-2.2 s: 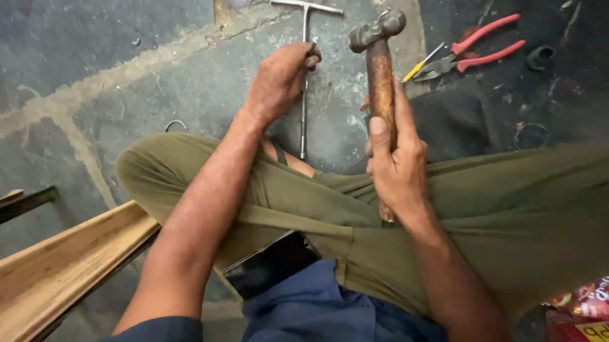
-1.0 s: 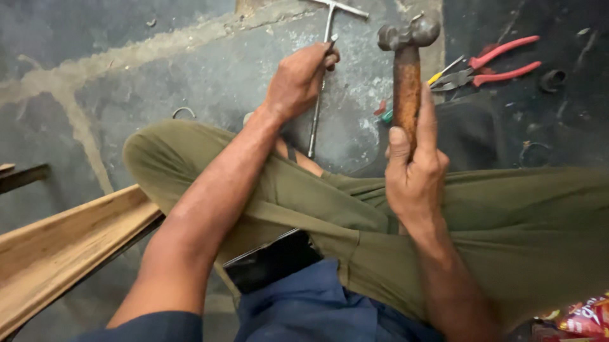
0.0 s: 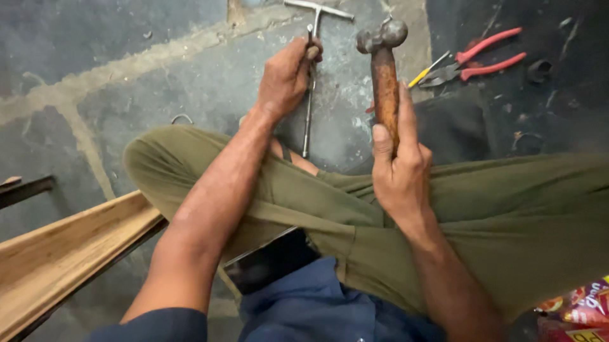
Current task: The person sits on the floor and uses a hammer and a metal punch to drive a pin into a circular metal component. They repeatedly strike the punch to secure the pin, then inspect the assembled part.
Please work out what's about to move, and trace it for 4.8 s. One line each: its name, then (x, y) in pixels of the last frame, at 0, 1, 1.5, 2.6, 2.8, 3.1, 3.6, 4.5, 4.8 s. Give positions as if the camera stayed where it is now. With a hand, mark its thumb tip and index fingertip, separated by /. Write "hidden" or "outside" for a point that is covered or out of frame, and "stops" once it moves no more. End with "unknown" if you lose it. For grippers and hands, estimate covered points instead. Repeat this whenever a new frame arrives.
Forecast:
ball-peen hammer with wooden handle: (384, 90) (385, 101) (375, 99) (386, 105) (387, 104) (388, 104) (394, 103) (398, 60) (385, 50)
thin metal punch: (309, 42) (324, 60) (324, 61) (298, 48) (293, 47) (307, 69) (319, 74) (343, 86) (359, 80)
left hand: (313, 52)/(314, 51) (320, 69)/(324, 60) (317, 70)/(322, 61) (300, 56)/(296, 67) (296, 57)/(297, 69) (305, 121)/(294, 82) (303, 105)/(309, 77) (303, 107)/(302, 77) (308, 109)/(316, 65)
right hand: (377, 126)/(404, 83) (379, 129)/(406, 87) (371, 139)/(399, 94) (382, 129)/(405, 91) (382, 130)/(406, 92) (384, 128)/(405, 90) (388, 127)/(409, 90) (368, 83)/(407, 56) (369, 69)/(401, 42)

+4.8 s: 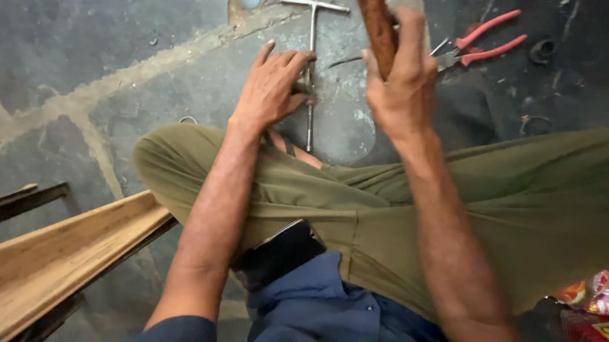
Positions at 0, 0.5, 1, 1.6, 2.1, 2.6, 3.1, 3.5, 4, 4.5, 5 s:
ball-peen hammer with wooden handle: (378, 27) (356, 24) (363, 23) (446, 78) (406, 98) (369, 110) (375, 109) (423, 93) (372, 111) (369, 110) (362, 114)
thin metal punch: (354, 59) (333, 66) (337, 63) (332, 59) (330, 74) (326, 79) (327, 78) (321, 65) (324, 74) (327, 77) (319, 72)
cylindrical metal component: (300, 85) hidden hidden (289, 65) (287, 70) (284, 73) (284, 72) (284, 73) (285, 72) (283, 73) (279, 71)
left hand: (308, 99)/(312, 54) (326, 79)/(320, 63) (330, 74)/(326, 66) (327, 73)/(328, 66) (315, 90)/(329, 71) (313, 90)/(327, 78) (317, 89)/(326, 80) (319, 79)/(324, 69) (315, 84)/(326, 71) (318, 86)/(324, 79) (311, 85)/(322, 72)
right hand: (364, 49)/(393, 15) (347, 55)/(366, 14) (344, 51)/(372, 15) (412, 95)/(441, 69) (388, 128)/(425, 83) (363, 137)/(390, 90) (372, 134)/(398, 79) (403, 119)/(449, 73) (365, 138)/(392, 87) (363, 134)/(390, 83) (358, 141)/(381, 89)

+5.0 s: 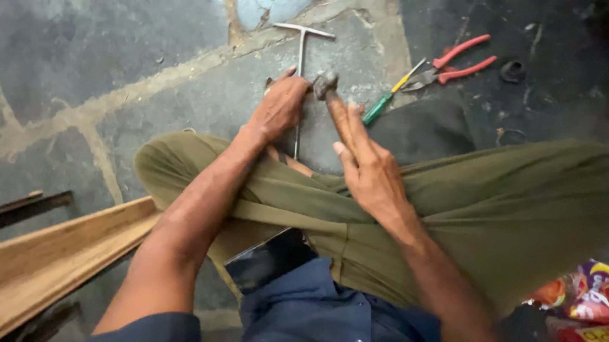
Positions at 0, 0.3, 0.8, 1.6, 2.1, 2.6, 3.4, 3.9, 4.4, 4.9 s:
ball-peen hammer with wooden handle: (343, 123) (379, 107) (356, 117) (339, 125) (375, 131) (353, 116) (320, 130) (319, 126) (316, 126) (338, 118)
thin metal punch: (309, 87) (299, 73) (305, 82) (304, 91) (303, 93) (291, 89) (297, 101) (294, 102) (286, 93) (301, 94)
cylindrical metal component: (272, 86) (271, 83) (273, 86) (268, 89) (266, 90) (266, 87) (266, 92) (265, 91) stops
left hand: (302, 99)/(312, 88) (302, 87)/(300, 83) (301, 98)/(305, 89) (293, 103)/(300, 94) (290, 101)/(296, 95) (293, 99)/(293, 97) (290, 111)/(297, 97) (288, 109)/(290, 100) (287, 100)/(283, 95) (297, 99)/(296, 94)
right hand: (340, 148)/(358, 102) (367, 127)/(398, 84) (350, 139)/(375, 94) (336, 147)/(356, 103) (349, 151)/(396, 106) (348, 137)/(372, 94) (321, 150)/(331, 107) (322, 147)/(328, 108) (322, 150)/(330, 106) (336, 139)/(354, 100)

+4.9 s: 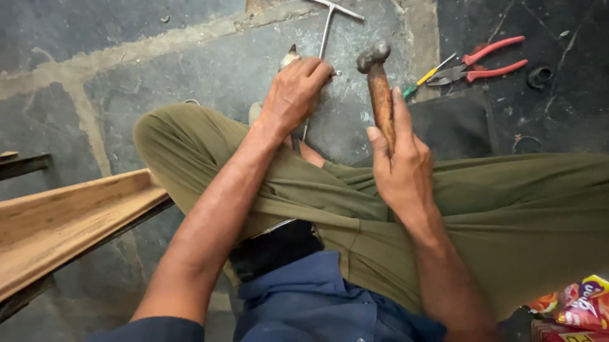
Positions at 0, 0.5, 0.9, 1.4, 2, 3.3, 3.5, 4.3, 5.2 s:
ball-peen hammer with wooden handle: (382, 105) (360, 111) (353, 113) (423, 113) (422, 116) (375, 84) (375, 84) (375, 84) (369, 83)
thin metal punch: (332, 74) (325, 76) (317, 80) (266, 34) (325, 58) (343, 67) (363, 64) (359, 70) (342, 75)
cylindrical metal component: (291, 62) (289, 64) (289, 63) (304, 75) (312, 77) (313, 83) (317, 80) (326, 81) hidden
left hand: (326, 80)/(327, 74) (320, 83)/(323, 74) (313, 85)/(321, 76) (289, 48)/(278, 42) (296, 72)/(306, 58) (298, 97)/(322, 54) (321, 105)/(333, 57) (345, 75)/(342, 63) (338, 86)/(335, 77)
right hand: (372, 127)/(399, 87) (359, 141)/(381, 96) (353, 137)/(368, 93) (425, 106)/(416, 96) (432, 100)/(414, 100) (364, 56)/(369, 55) (394, 52)/(399, 51) (375, 61)/(379, 56) (361, 99)/(380, 79)

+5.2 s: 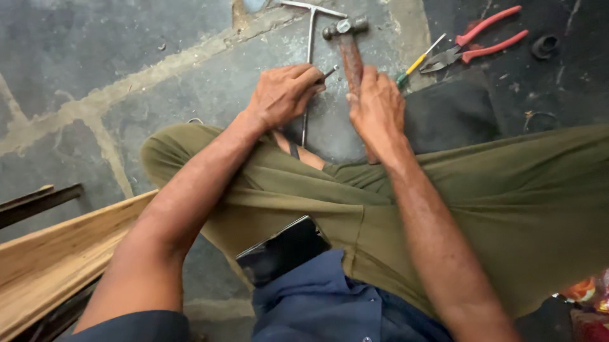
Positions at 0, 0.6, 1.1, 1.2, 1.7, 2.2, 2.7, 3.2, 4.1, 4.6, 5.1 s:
ball-peen hammer with wooden handle: (355, 81) (392, 71) (369, 97) (401, 91) (384, 91) (377, 100) (373, 100) (375, 102) (377, 100) (376, 106) (382, 109)
thin metal punch: (324, 77) (321, 76) (320, 74) (321, 75) (311, 61) (320, 79) (311, 66) (306, 56) (281, 37) (301, 52) (315, 50)
left hand: (321, 89)/(317, 80) (318, 88)/(314, 81) (317, 86)/(312, 79) (317, 87)/(311, 80) (313, 75)/(310, 68) (320, 91)/(312, 82) (311, 79)/(307, 73) (309, 72)/(302, 67) (290, 49)/(283, 52) (305, 71)/(295, 70) (314, 66)/(307, 61)
right hand: (350, 98)/(366, 75) (379, 60)/(381, 74) (361, 119)/(376, 87) (388, 121)/(411, 82) (373, 118)/(385, 89) (368, 122)/(385, 90) (363, 127)/(383, 92) (367, 126)/(384, 93) (368, 117)/(378, 93) (366, 119)/(375, 95) (372, 122)/(382, 97)

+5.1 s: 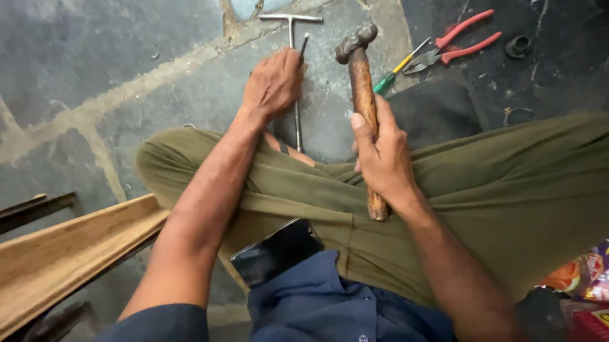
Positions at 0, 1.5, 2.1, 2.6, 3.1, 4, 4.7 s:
ball-peen hammer with wooden handle: (364, 105) (365, 98) (380, 87) (340, 53) (347, 54) (350, 102) (336, 100)
thin metal punch: (302, 53) (335, 130) (341, 116) (309, 81) (314, 78) (307, 77) (298, 80)
cylindrical metal component: (279, 84) (279, 84) (281, 93) (282, 100) hidden hidden hidden
left hand: (301, 69)/(294, 64) (324, 148)/(325, 134) (278, 114)/(283, 78) (292, 122)/(286, 77) (306, 98)/(308, 76) (301, 89)/(301, 81) (297, 90)/(297, 82)
right hand: (355, 117)/(364, 94) (342, 128)/(366, 91) (354, 111)/(385, 76) (321, 75)/(345, 40) (325, 72)/(355, 40) (344, 122)/(365, 84) (332, 117)/(350, 75)

